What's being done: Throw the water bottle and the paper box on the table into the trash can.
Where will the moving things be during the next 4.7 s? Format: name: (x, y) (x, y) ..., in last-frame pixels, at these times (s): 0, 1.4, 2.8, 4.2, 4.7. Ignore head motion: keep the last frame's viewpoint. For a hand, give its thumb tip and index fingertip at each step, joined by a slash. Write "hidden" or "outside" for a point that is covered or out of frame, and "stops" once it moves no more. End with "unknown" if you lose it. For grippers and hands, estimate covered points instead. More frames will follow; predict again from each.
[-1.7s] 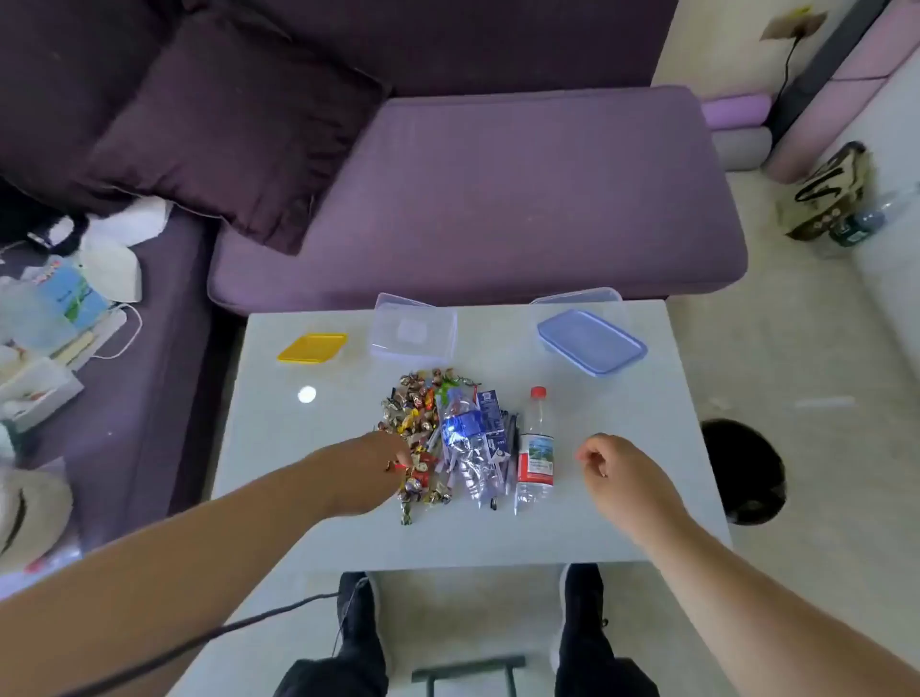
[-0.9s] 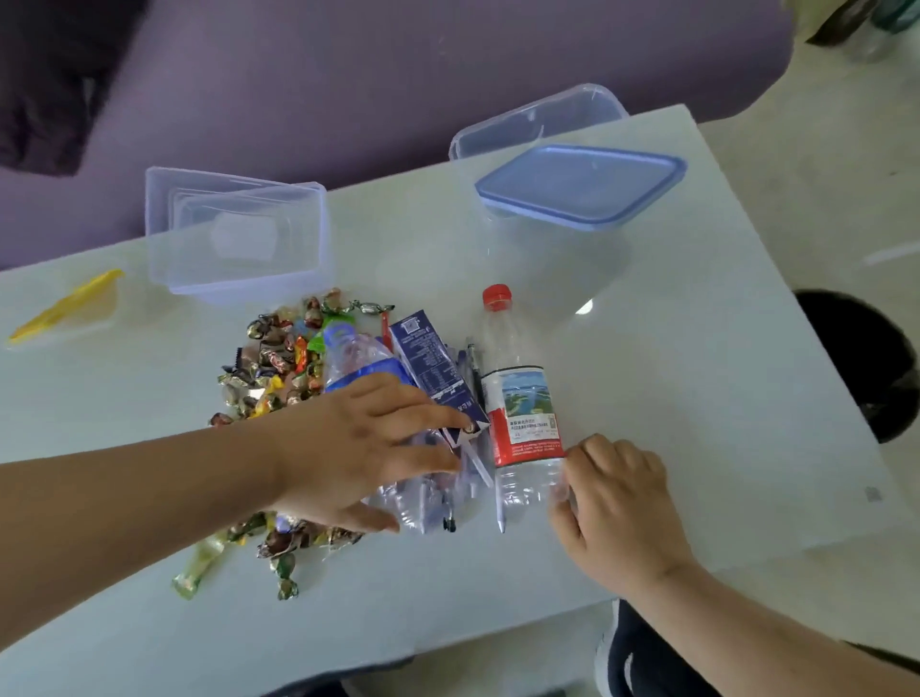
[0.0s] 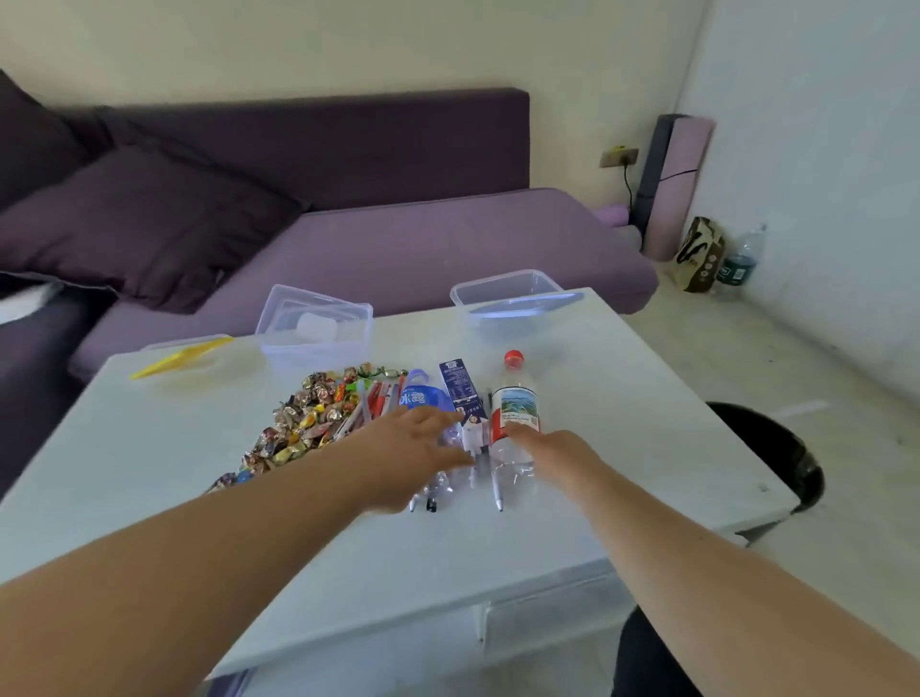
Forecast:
water bottle with red cap and label: (515, 420) (618, 400) hidden hidden hidden
water bottle with blue label: (428, 420) (431, 336) (702, 401) (599, 474) (772, 445)
blue and white paper carton: (464, 401) (464, 401) (464, 401) (476, 362) (633, 378)
left hand: (404, 478)/(474, 451) (448, 361)/(426, 337) (706, 434)/(686, 427) (473, 391)/(466, 352) (629, 397)/(644, 360)
right hand: (507, 424)/(520, 461) (636, 411)/(641, 403) (805, 398)/(799, 419) (597, 455)/(609, 429) (779, 441)/(769, 429)

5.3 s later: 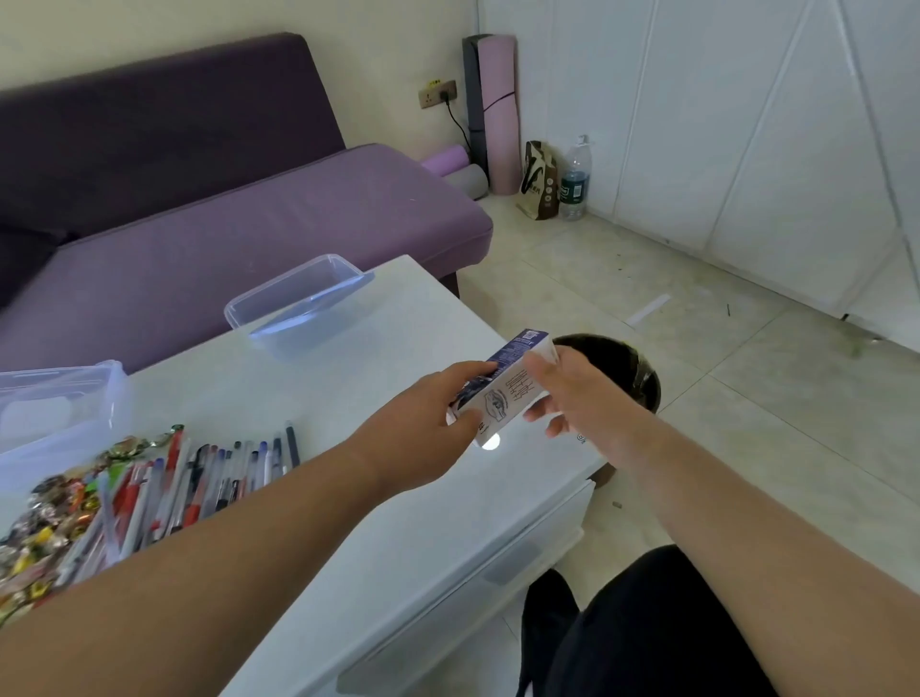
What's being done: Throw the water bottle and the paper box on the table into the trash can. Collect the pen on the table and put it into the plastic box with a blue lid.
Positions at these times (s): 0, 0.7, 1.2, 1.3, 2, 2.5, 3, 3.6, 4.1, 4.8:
blue and white paper carton: (503, 385) (602, 401) hidden hidden hidden hidden hidden hidden hidden hidden
clear plastic box: (296, 305) (296, 305) (296, 305) (296, 305) (296, 305) (287, 304) (290, 286) outside outside outside
blue plastic lid: (310, 305) (310, 305) (310, 305) (310, 305) (310, 305) (307, 301) (325, 274) (3, 546) outside (259, 454)
left hand: (479, 404)/(497, 365) (479, 504)/(456, 425) (421, 487)/(428, 457) (372, 481)/(382, 458) (127, 465)/(162, 453) (169, 515)/(185, 470) (163, 508)/(180, 466) outside outside outside
right hand: (524, 351)/(523, 362) (611, 362)/(613, 392) (488, 410)/(488, 400) (466, 429)/(465, 433) (251, 343)/(265, 368) (265, 336)/(269, 356) (300, 328)/(299, 333) (28, 672)/(65, 683) outside (265, 483)/(250, 484)

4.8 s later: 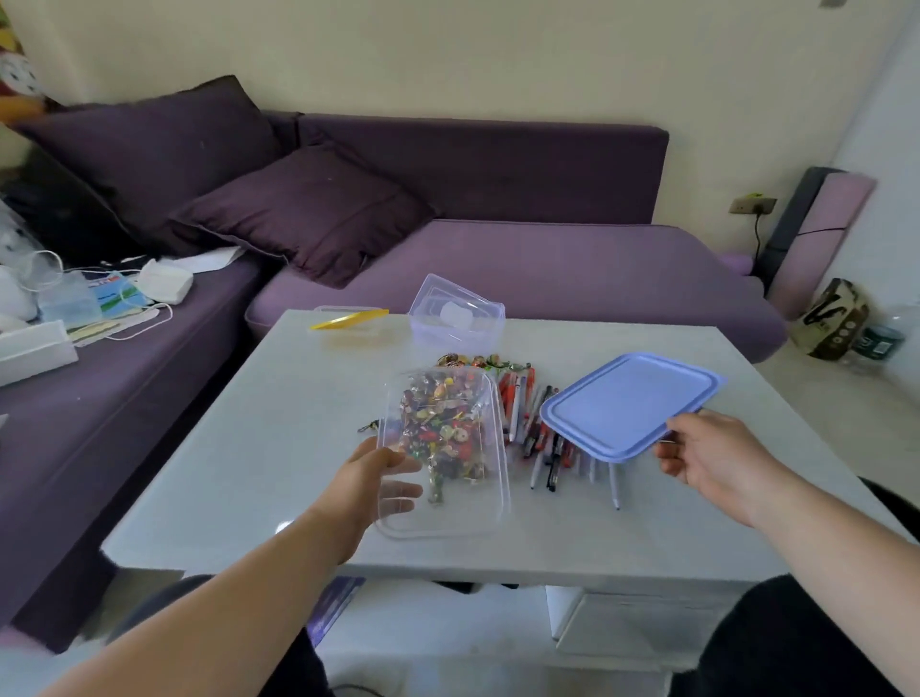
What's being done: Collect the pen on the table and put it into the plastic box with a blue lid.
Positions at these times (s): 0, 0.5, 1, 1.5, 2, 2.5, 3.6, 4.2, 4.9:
clear plastic box: (443, 451) (457, 434) (459, 435) (461, 437) (458, 426) (425, 380) (463, 401) (467, 407) (453, 400)
blue plastic lid: (631, 407) (655, 394) stops
bunch of white, blue and black pens: (601, 470) (601, 470) (599, 444) (594, 433) (626, 441) (610, 360) (571, 363) (446, 392) (446, 392)
bunch of black, red and white pens: (546, 443) (546, 443) (546, 443) (546, 443) (546, 443) (546, 443) (546, 443) (546, 443) (568, 442)
left hand: (398, 459)/(402, 445) (420, 445)/(424, 421) (425, 438)/(432, 419) (427, 438)/(430, 421) (419, 424)/(425, 413) (391, 384)/(387, 370) (423, 385)/(422, 381) (412, 365)/(425, 381) (407, 367)/(409, 376)
right hand: (666, 424)/(659, 419) (648, 436)/(661, 457) (578, 442)/(615, 432) (593, 442)/(617, 423) (618, 439)/(617, 443) (582, 362)/(596, 378) (556, 371)/(565, 375) (482, 360)/(431, 354) (549, 426)/(580, 430)

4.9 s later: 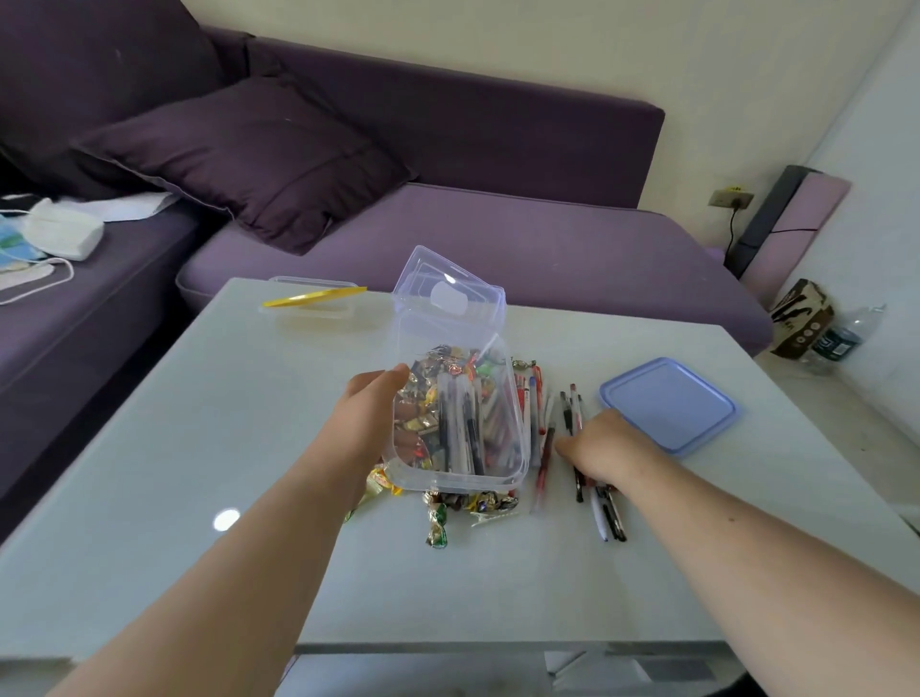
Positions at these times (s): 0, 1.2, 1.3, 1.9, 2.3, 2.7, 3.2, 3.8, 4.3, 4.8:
clear plastic box: (456, 410) (465, 408) (465, 408) (466, 413) (477, 405) (443, 388) (427, 385) (447, 407) (448, 414) (461, 406)
bunch of black, red and white pens: (591, 463) (631, 409) (632, 410) (625, 398) (492, 402) (417, 412) stops
bunch of red, blue and white pens: hidden hidden hidden hidden hidden (531, 418) (534, 428) (590, 445) (619, 454) (727, 366)
left hand: (403, 370)/(402, 380) (416, 371)/(413, 386) (415, 370)/(413, 386) (418, 375)/(415, 387) (425, 372)/(414, 381) (379, 363)/(380, 373) (360, 356)/(360, 367) (383, 374)/(386, 390) (396, 387)/(376, 360) (601, 502)/(627, 497)
right hand: (565, 441)/(596, 445) (615, 392)/(621, 397) (614, 392)/(621, 397) (597, 397)/(610, 406) (463, 409)/(489, 396) (541, 317)/(532, 332) (522, 418)/(550, 427) (586, 438)/(596, 456) (614, 455)/(623, 462) (681, 386)/(687, 384)

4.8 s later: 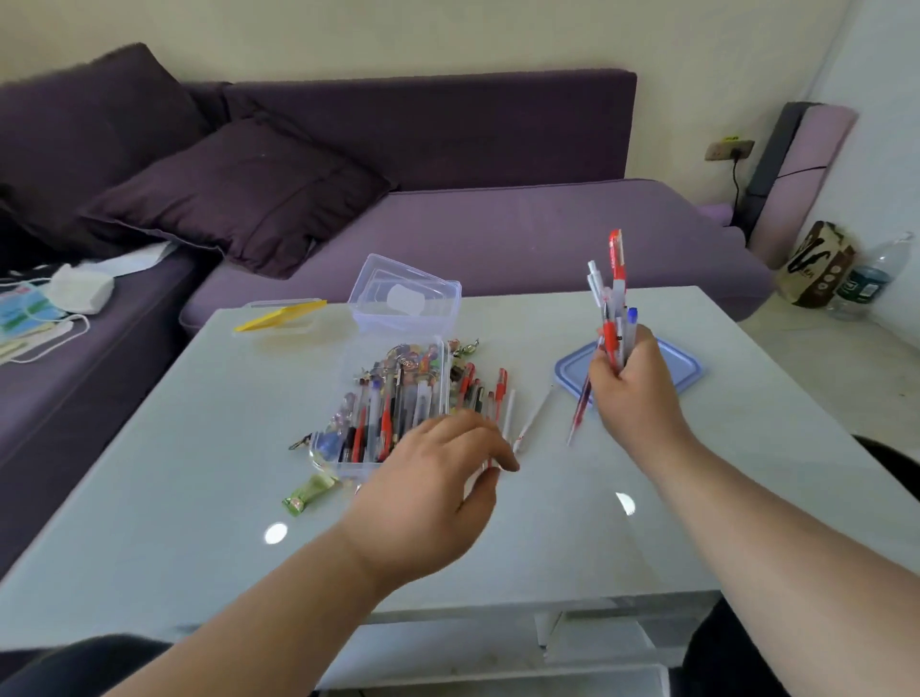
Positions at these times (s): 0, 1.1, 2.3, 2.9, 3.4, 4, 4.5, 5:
bunch of red, blue and white pens: (611, 328) (594, 381) (602, 394) (619, 381) (620, 378) (627, 376) (636, 375) (635, 372)
bunch of mostly red pens: (486, 398) (486, 398) (486, 398) (494, 420) (504, 420) (529, 407) (527, 387) (508, 357)
left hand: (488, 469)/(511, 462) (566, 458)/(583, 424) (472, 406)/(455, 374) (464, 395)/(467, 402) (539, 402)/(490, 386) (525, 427)/(500, 400) (525, 399)/(516, 396) (536, 347)/(529, 350)
right hand: (598, 353)/(600, 350) (567, 403)/(574, 406) (573, 399)/(575, 408) (586, 388)/(597, 398) (586, 384)/(602, 396) (595, 379)/(601, 384) (601, 379)/(610, 386) (597, 377)/(600, 363)

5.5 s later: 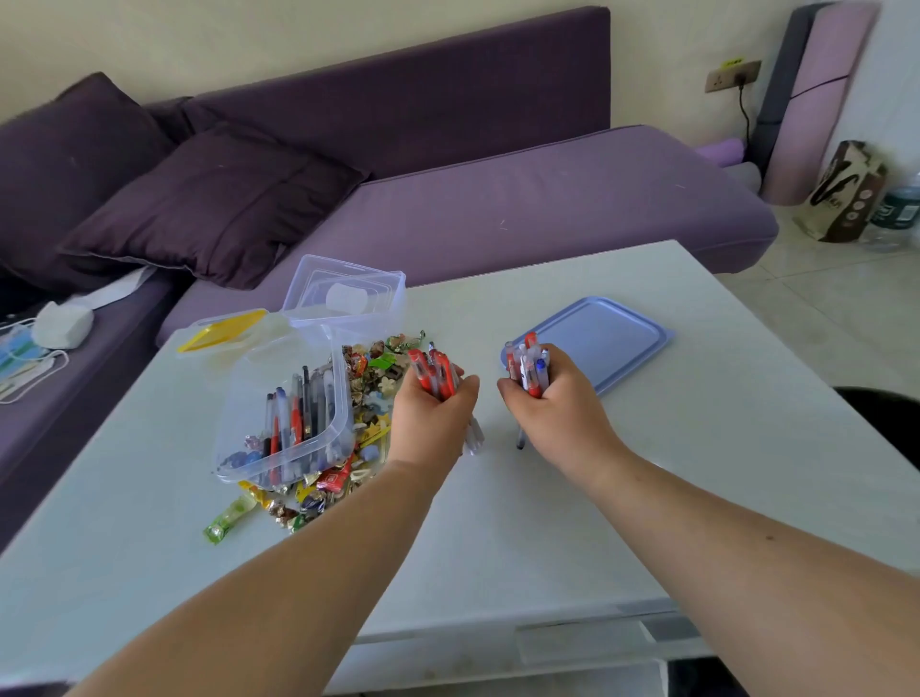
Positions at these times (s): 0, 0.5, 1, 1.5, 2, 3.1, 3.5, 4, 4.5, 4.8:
bunch of red, blue and white pens: (528, 374) (520, 374) (518, 376) (504, 380) (455, 396) (312, 375) (295, 409) (293, 416) (299, 421) (302, 424)
bunch of mostly red pens: (441, 388) (445, 396) (400, 378) (426, 380) (193, 376) (192, 425) (196, 432) (201, 427) (186, 432) (193, 427)
left hand: (472, 379)/(458, 383) (476, 397)/(463, 381) (448, 359)/(433, 365) (462, 392)/(449, 395) (296, 382)/(288, 382) (258, 392)/(246, 382) (244, 414)/(247, 390) (249, 424)/(268, 388) (241, 415)/(243, 406) (243, 416)/(252, 395)
right hand: (504, 378)/(519, 383) (494, 386)/(510, 389) (490, 389)/(508, 395) (477, 391)/(486, 375) (424, 409)/(437, 415) (287, 376)/(305, 372) (292, 408)/(298, 417) (277, 415)/(268, 401) (259, 405)/(259, 390) (263, 403)/(267, 408)

